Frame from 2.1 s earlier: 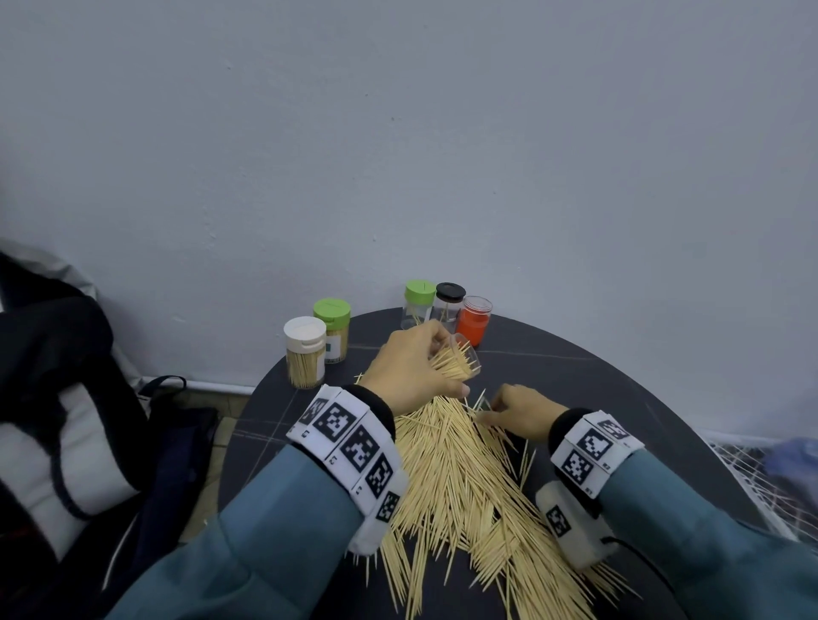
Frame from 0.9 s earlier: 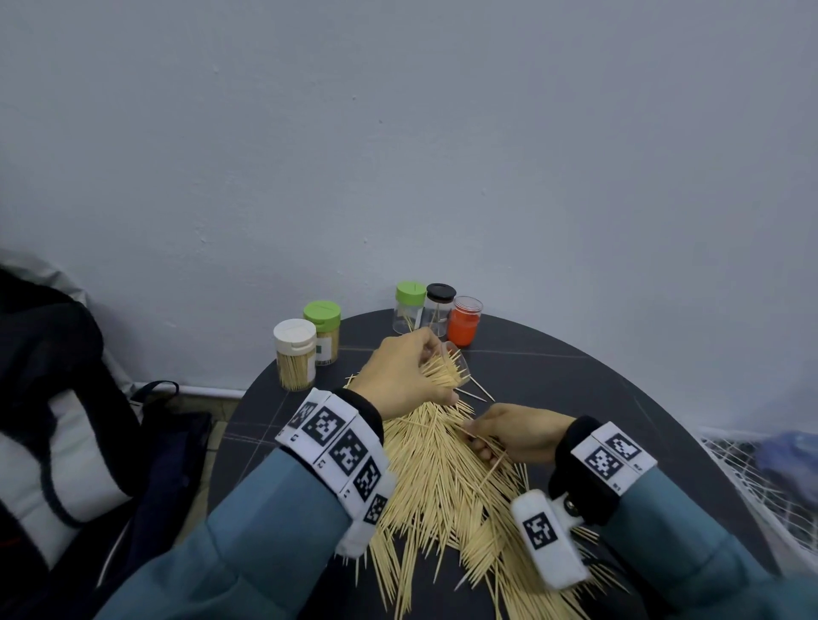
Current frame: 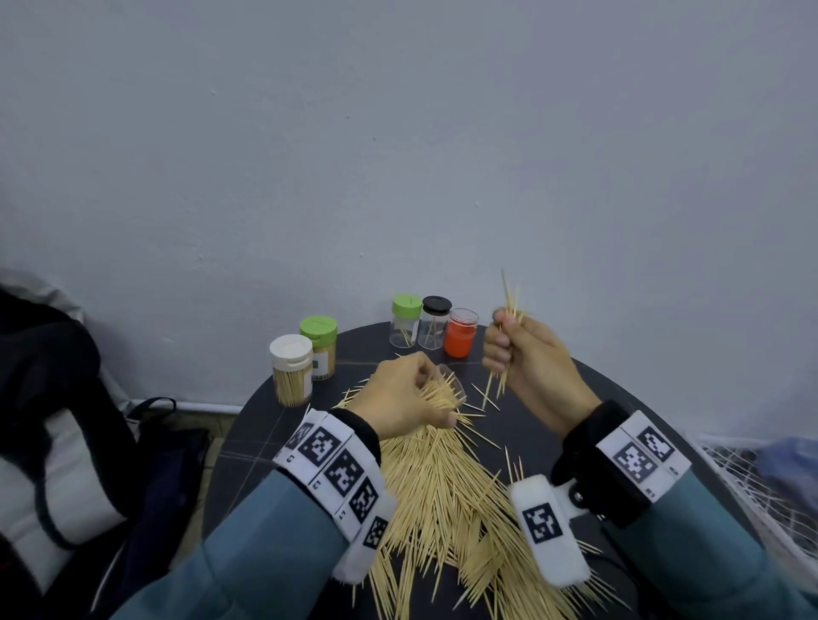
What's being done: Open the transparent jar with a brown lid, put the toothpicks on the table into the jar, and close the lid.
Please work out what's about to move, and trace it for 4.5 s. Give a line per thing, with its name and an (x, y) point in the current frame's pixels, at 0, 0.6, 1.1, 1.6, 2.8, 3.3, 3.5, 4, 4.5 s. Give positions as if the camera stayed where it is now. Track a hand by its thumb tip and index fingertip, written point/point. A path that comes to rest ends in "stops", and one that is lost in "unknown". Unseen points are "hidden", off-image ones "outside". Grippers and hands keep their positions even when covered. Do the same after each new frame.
transparent toothpick jar: (441, 391) (440, 397) (445, 401) (447, 402) (446, 385) (434, 367) (416, 351) (398, 339) (380, 337)
bunch of toothpicks: (507, 335) (479, 348) (469, 380) hidden hidden hidden hidden hidden hidden
left hand: (460, 419)/(442, 378) (475, 398)/(451, 373) (476, 418)/(460, 374) (477, 415)/(461, 373) (471, 407)/(461, 366) (451, 393)/(442, 347) (434, 375)/(421, 334) (417, 360)/(400, 323) (401, 354)/(385, 317)
right hand: (501, 314)/(495, 321) (472, 350)/(438, 339) (481, 348)/(442, 353) (473, 358)/(438, 348) (458, 362)/(440, 352) (470, 341)/(446, 350) (485, 391)/(491, 380) (403, 383)/(436, 392) (389, 414)/(394, 389)

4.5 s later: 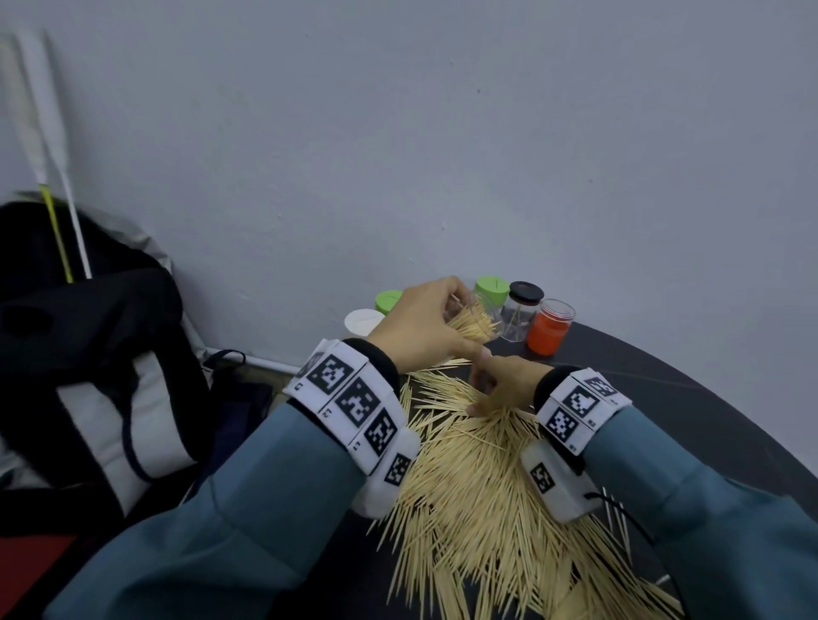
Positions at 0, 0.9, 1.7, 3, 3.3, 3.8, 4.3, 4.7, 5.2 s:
transparent toothpick jar: (470, 327) (474, 330) (516, 387) (529, 377) (532, 379) (539, 385) (529, 385) (502, 375) (439, 352)
bunch of toothpicks: hidden (466, 404) (589, 337) (565, 331) (556, 354) (553, 364) hidden hidden hidden
left hand: (495, 351)/(478, 305) (499, 354)/(480, 307) (541, 419)/(524, 370) (565, 399)/(541, 366) (565, 406)/(545, 366) (570, 418)/(556, 364) (553, 414)/(537, 367) (530, 408)/(513, 362) (468, 382)/(453, 333)
right hand: (463, 410)/(469, 382) (474, 407)/(478, 401) (582, 319)/(578, 319) (557, 325)/(518, 314) (558, 335)/(524, 329) (570, 343)/(538, 333) (551, 344)/(522, 322) (543, 322)/(509, 294) (460, 347)/(453, 340)

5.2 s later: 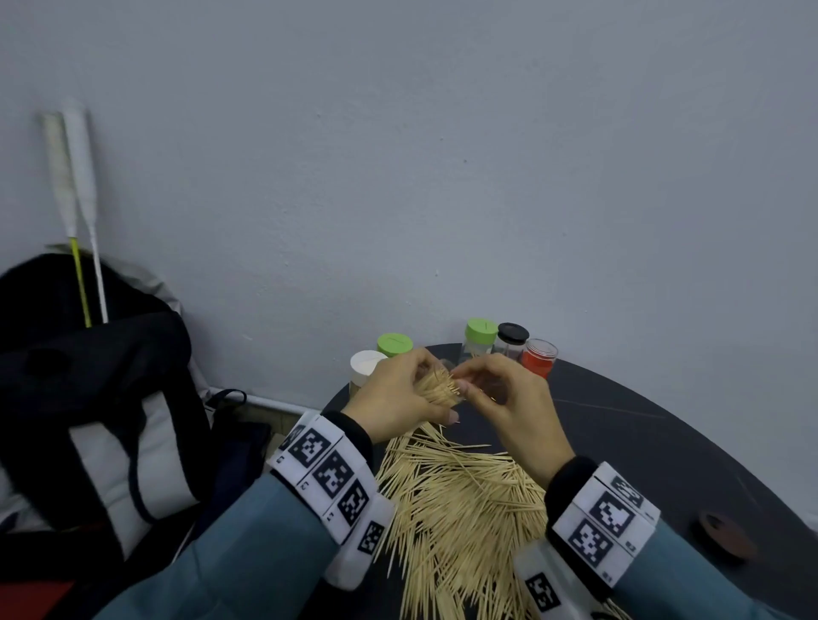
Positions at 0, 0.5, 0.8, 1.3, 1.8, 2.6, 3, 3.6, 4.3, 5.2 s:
transparent toothpick jar: (436, 389) (404, 356) (390, 333) (361, 338) (366, 345) (400, 358) (402, 358) (433, 368) (485, 405) (476, 399)
bunch of toothpicks: hidden hidden hidden hidden hidden hidden (441, 443) (496, 376) (530, 328) (491, 376)
left hand: (462, 415)/(448, 371) (428, 381)/(409, 345) (415, 354)/(394, 323) (384, 357)/(363, 324) (389, 363)/(368, 328) (423, 379)/(403, 342) (425, 377)/(405, 338) (456, 388)/(438, 352) (512, 429)/(492, 386) (508, 413)/(499, 380)
right hand: (454, 384)/(448, 377) (459, 375)/(462, 363) (460, 392)/(469, 391) (382, 417)/(420, 382) (398, 426)/(410, 400) (440, 469)/(439, 449) (446, 448)/(449, 443) (491, 372)/(472, 378) (528, 311)/(517, 312) (504, 344)/(484, 357)

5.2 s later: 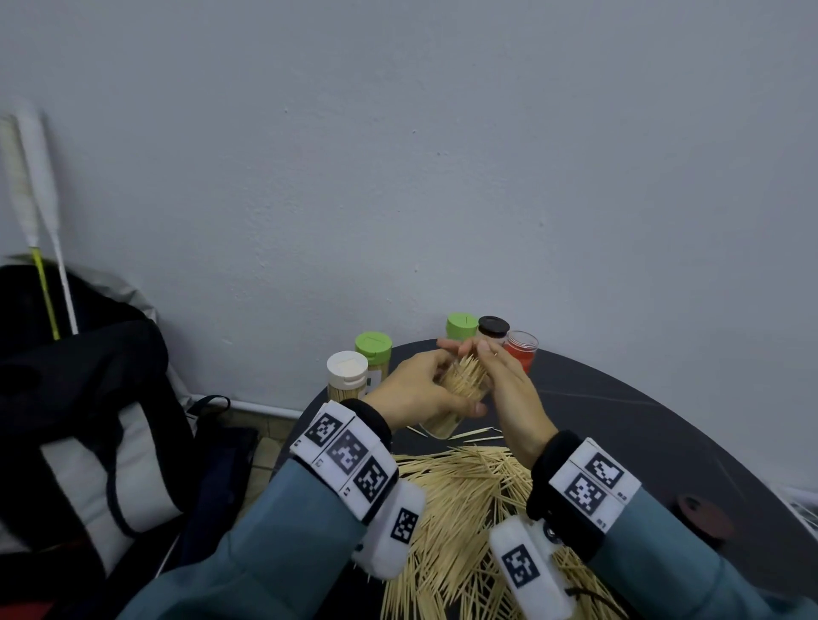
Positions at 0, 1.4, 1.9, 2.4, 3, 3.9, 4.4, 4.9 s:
transparent toothpick jar: (454, 396) (446, 396) (402, 389) (322, 360) (362, 362) (396, 351) (428, 362) (452, 371)
left hand: (486, 409)/(477, 375) (472, 423)/(465, 379) (427, 414)/(419, 371) (350, 382)/(333, 347) (386, 387)/(370, 353) (422, 373)/(400, 340) (455, 385)/(435, 351) (480, 391)/(459, 351)
right hand: (480, 339)/(459, 354) (459, 365)/(443, 356) (435, 367)/(424, 367) (350, 506)/(326, 440) (423, 477)/(414, 471) (411, 433)/(406, 431) (485, 464)/(461, 453) (478, 461)/(462, 441)

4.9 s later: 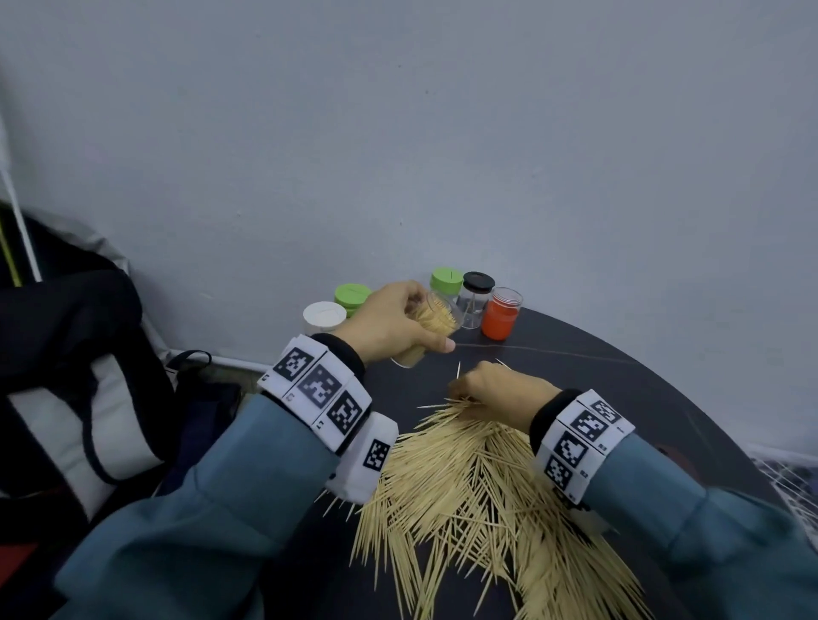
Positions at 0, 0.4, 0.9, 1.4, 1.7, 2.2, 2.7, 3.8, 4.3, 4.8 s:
transparent toothpick jar: (431, 321) (433, 331) (436, 339) (433, 360) (440, 354) (450, 351) (459, 349) (454, 356) (443, 331) (452, 328)
bunch of toothpicks: (460, 401) (465, 382) (499, 340) (490, 292) (468, 308) (476, 320) (475, 330) hidden hidden hidden
left hand: (458, 341)/(439, 302) (443, 378)/(452, 318) (457, 365)/(448, 317) (453, 386)/(445, 340) (478, 373)/(455, 336) (479, 371)/(467, 331) (484, 371)/(481, 330) (475, 386)/(475, 339) (464, 357)/(453, 315) (473, 351)/(460, 310)
right hand: (455, 412)/(441, 393) (457, 390)/(463, 383) (498, 322)/(480, 333) (491, 273)/(470, 284) (467, 298)/(437, 294) (488, 288)/(459, 299) (498, 277)/(456, 281) (460, 331)/(452, 307) (509, 384)/(462, 348) (506, 404)/(468, 383)

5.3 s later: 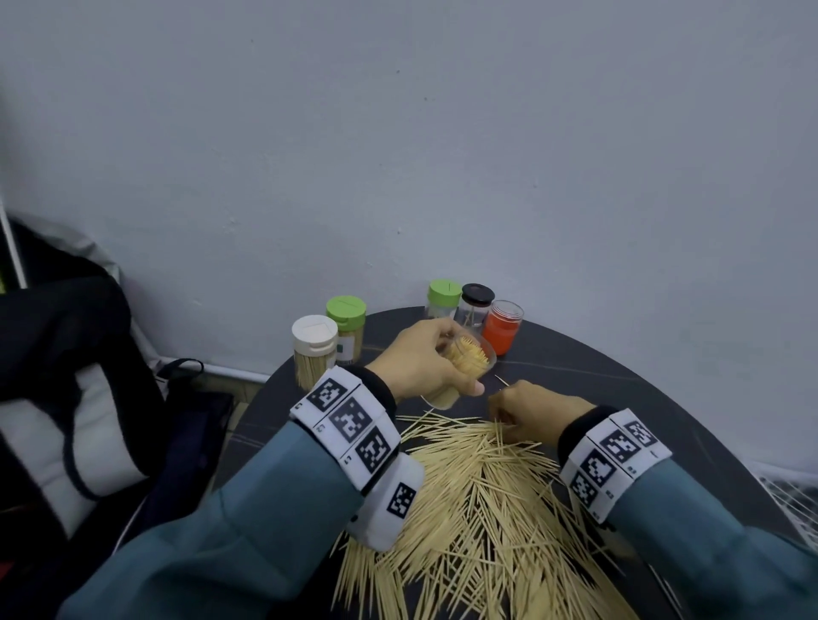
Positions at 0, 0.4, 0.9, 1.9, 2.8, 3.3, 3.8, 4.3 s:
transparent toothpick jar: (461, 362) (465, 364) (468, 378) (467, 381) (462, 375) (457, 372) (452, 365) (457, 361)
bunch of toothpicks: (498, 422) (507, 415) (521, 399) (506, 329) (482, 345) (466, 346) hidden hidden
left hand: (482, 392)/(472, 346) (487, 395)/(474, 346) (485, 411)/(486, 360) (501, 390)/(496, 383) (502, 383)/(501, 342) (498, 376)/(494, 345) (492, 373)/(487, 338) (478, 404)/(476, 349)
right hand: (495, 429)/(490, 418) (504, 427)/(498, 415) (506, 397)/(514, 409) (507, 312)/(477, 308) (495, 324)/(466, 328) (482, 333)/(451, 316) (470, 336)/(446, 311) (467, 348)/(461, 294)

